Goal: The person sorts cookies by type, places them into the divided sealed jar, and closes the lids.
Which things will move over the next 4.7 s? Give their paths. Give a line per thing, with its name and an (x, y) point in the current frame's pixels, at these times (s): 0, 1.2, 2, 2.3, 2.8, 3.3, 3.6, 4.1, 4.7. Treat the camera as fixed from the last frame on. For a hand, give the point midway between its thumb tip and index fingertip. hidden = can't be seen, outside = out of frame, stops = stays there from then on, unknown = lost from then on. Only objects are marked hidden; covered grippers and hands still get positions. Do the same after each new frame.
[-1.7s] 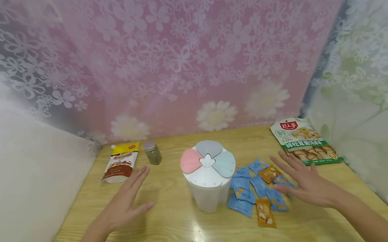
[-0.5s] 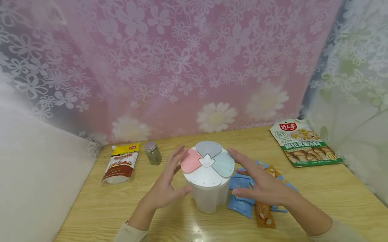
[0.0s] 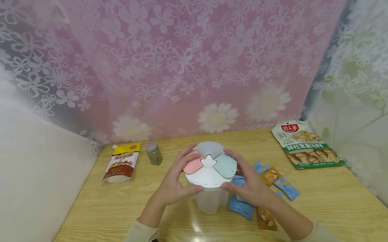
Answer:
left hand: (206, 170) (201, 160) (200, 157) (199, 157) (199, 157) (198, 153) stops
right hand: (227, 166) (229, 167) (233, 166) (242, 167) (250, 182) (254, 189) (253, 191) (246, 201) (241, 207)

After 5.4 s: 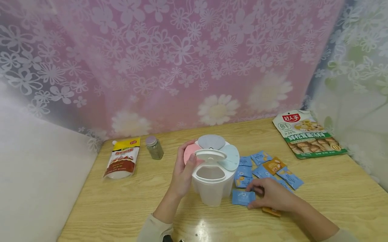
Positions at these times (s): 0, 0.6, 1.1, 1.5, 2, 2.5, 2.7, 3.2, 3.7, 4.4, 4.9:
blue cookie packet: (244, 198) (243, 192) (246, 180) (251, 174) (255, 164) (251, 157) (239, 156) (219, 166) (217, 163) hidden hidden
right hand: (250, 199) (249, 192) (254, 179) (260, 173) (266, 163) (264, 158) (251, 157) (231, 165) (231, 163) (232, 164) (247, 166)

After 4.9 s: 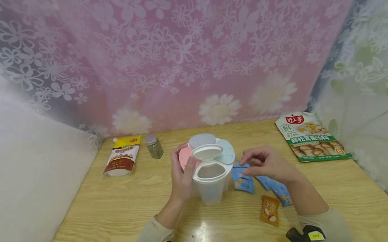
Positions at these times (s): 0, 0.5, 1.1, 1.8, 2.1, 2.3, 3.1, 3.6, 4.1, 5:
blue cookie packet: (244, 186) (244, 186) (244, 186) (243, 186) (242, 188) (242, 188) (240, 181) (246, 174) (252, 176) (258, 161)
right hand: (246, 168) (251, 170) (246, 180) (244, 182) (244, 186) (245, 184) (237, 181) (245, 174) (251, 173) (261, 156)

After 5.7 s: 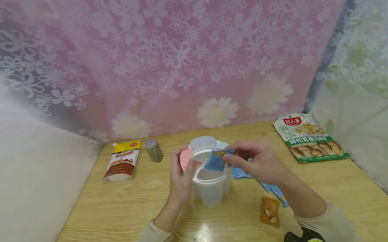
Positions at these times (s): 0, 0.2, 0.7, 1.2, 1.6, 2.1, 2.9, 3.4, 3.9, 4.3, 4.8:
blue cookie packet: (218, 161) (213, 167) hidden hidden hidden hidden hidden hidden hidden hidden hidden
right hand: (229, 158) (222, 165) (227, 167) (239, 164) (248, 165) (253, 162) (248, 165) (245, 169) (244, 171) stops

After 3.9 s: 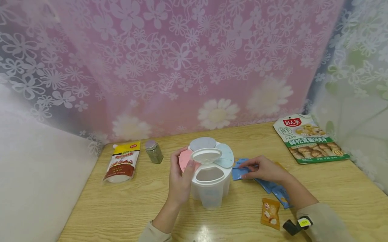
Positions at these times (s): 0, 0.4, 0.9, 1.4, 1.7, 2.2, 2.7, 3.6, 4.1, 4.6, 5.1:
blue cookie packet: (241, 173) (242, 173) (242, 175) (243, 169) (244, 168) (244, 167) (246, 165) (241, 163) (223, 160) (203, 164) hidden
right hand: (244, 172) (244, 173) (243, 174) (245, 170) (247, 168) (249, 167) (251, 166) (254, 165) (242, 164) (226, 170) (226, 171)

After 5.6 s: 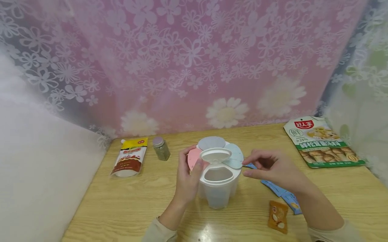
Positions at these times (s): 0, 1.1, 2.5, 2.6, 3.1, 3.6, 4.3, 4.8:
blue cookie packet: (249, 165) (249, 165) (251, 163) (251, 162) (250, 162) (251, 161) (252, 156) (257, 153)
right hand: (250, 169) (255, 157) (251, 159) (251, 160) (250, 162) (251, 159) (257, 155) (260, 151)

